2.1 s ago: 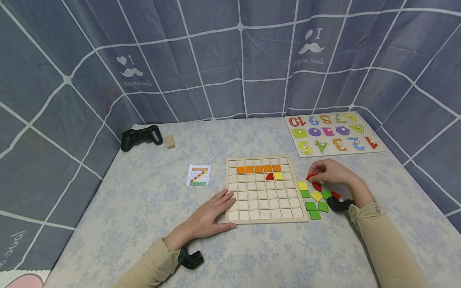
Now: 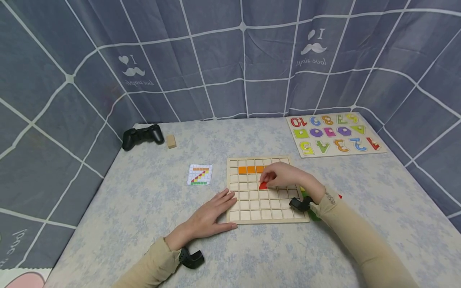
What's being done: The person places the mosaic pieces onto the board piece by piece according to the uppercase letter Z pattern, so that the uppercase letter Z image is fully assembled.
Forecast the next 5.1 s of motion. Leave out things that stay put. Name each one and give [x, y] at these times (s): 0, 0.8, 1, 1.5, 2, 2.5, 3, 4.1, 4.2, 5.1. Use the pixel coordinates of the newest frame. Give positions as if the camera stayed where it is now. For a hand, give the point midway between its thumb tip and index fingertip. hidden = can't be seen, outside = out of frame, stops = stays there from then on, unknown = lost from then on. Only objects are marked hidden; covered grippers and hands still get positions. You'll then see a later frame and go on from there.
yellow square tile: [304, 186] [304, 186] [304, 186] [303, 185] [304, 184] [304, 183] [294, 182] [272, 184] stops
right hand: [262, 185] [293, 177] [296, 180] [301, 185] [301, 185] [303, 185] [292, 181] [273, 183] [275, 182] [298, 182]

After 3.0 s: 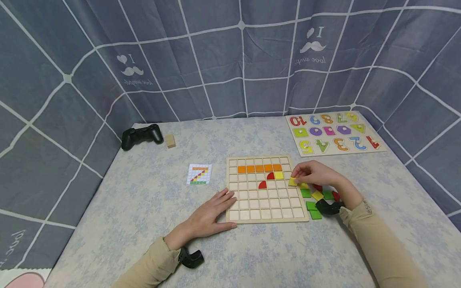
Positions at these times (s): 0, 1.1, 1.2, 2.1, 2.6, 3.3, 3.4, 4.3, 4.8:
yellow square tile: [293, 182] [271, 184] stops
yellow square tile: [304, 186] [304, 186] [304, 186] [304, 186] [303, 185] [303, 182] [299, 181] [262, 193] [263, 194]
right hand: [292, 180] [273, 183] [275, 181] [298, 181] [299, 185] [300, 184] [297, 183] [260, 192] [285, 184]

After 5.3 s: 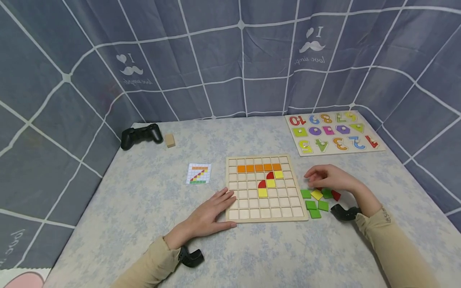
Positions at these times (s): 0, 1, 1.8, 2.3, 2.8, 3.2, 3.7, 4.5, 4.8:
red quarter-circle tile: hidden [317, 184] [281, 184] [254, 194] stops
right hand: [305, 182] [314, 185] [277, 183] [252, 191] [256, 189] [288, 173] [314, 180] [313, 193] [313, 194]

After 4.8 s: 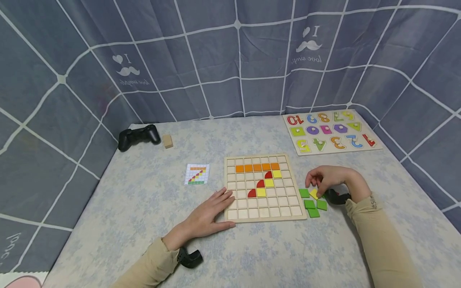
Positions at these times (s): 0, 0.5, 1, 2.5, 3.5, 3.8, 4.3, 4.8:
yellow square tile: [315, 194] [314, 192] [313, 189] [253, 203] stops
right hand: [311, 192] [312, 194] [310, 192] [261, 191] [326, 182] [330, 188] [330, 192] [333, 192]

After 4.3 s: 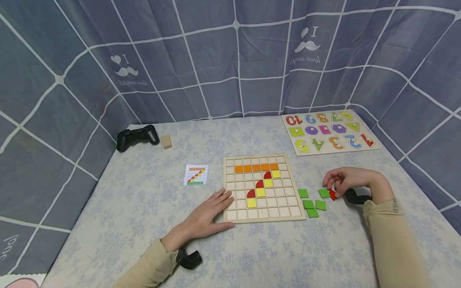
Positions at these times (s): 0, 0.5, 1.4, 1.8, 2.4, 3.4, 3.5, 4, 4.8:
red quarter-circle tile: [333, 194] [333, 194] [326, 184] [321, 179] [277, 183] [242, 204] stops
right hand: [329, 192] [332, 193] [324, 186] [320, 183] [278, 182] [246, 198] [255, 193] [296, 176] [300, 187]

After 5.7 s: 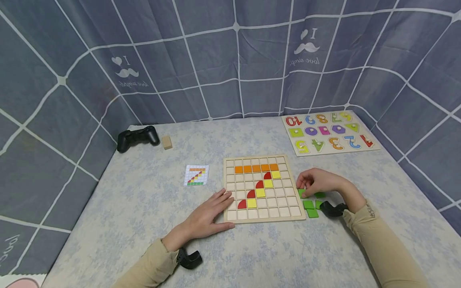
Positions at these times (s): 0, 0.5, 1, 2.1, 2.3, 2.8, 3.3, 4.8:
green square tile: [302, 193] [292, 184] [256, 200] [242, 214] stops
green square tile: [320, 194] [320, 194] [320, 194] [320, 194] [320, 194] [320, 194] [319, 193] [306, 186]
right hand: [299, 194] [290, 187] [255, 200] [261, 201] [278, 194] [301, 187] [312, 189] [305, 187]

